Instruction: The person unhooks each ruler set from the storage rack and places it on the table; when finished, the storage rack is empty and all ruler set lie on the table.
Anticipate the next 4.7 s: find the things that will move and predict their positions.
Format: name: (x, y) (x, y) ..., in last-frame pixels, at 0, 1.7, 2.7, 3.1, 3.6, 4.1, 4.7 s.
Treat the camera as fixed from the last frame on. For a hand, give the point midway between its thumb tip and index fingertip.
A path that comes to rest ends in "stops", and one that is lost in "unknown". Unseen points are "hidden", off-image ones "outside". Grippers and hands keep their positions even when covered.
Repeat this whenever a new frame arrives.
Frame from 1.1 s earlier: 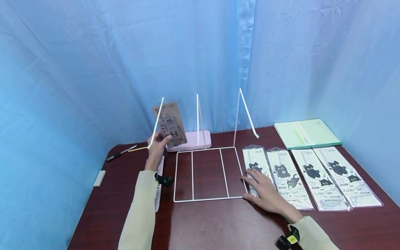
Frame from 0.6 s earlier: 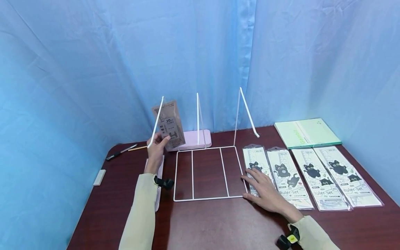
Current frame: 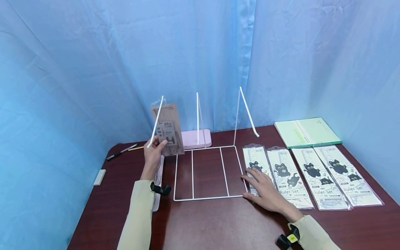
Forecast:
beige packaged ruler set: (168, 129) (163, 143) (160, 152) (158, 156) (158, 163) (157, 167) (149, 173)
left hand: (169, 139) (165, 152) (162, 161) (161, 164) (161, 171) (161, 176) (155, 181)

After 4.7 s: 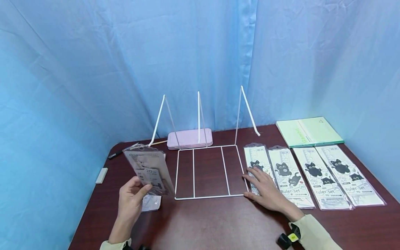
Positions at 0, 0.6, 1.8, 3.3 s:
beige packaged ruler set: (151, 172) (114, 167) (127, 183) (129, 185)
left hand: (156, 180) (119, 174) (123, 183) (126, 183)

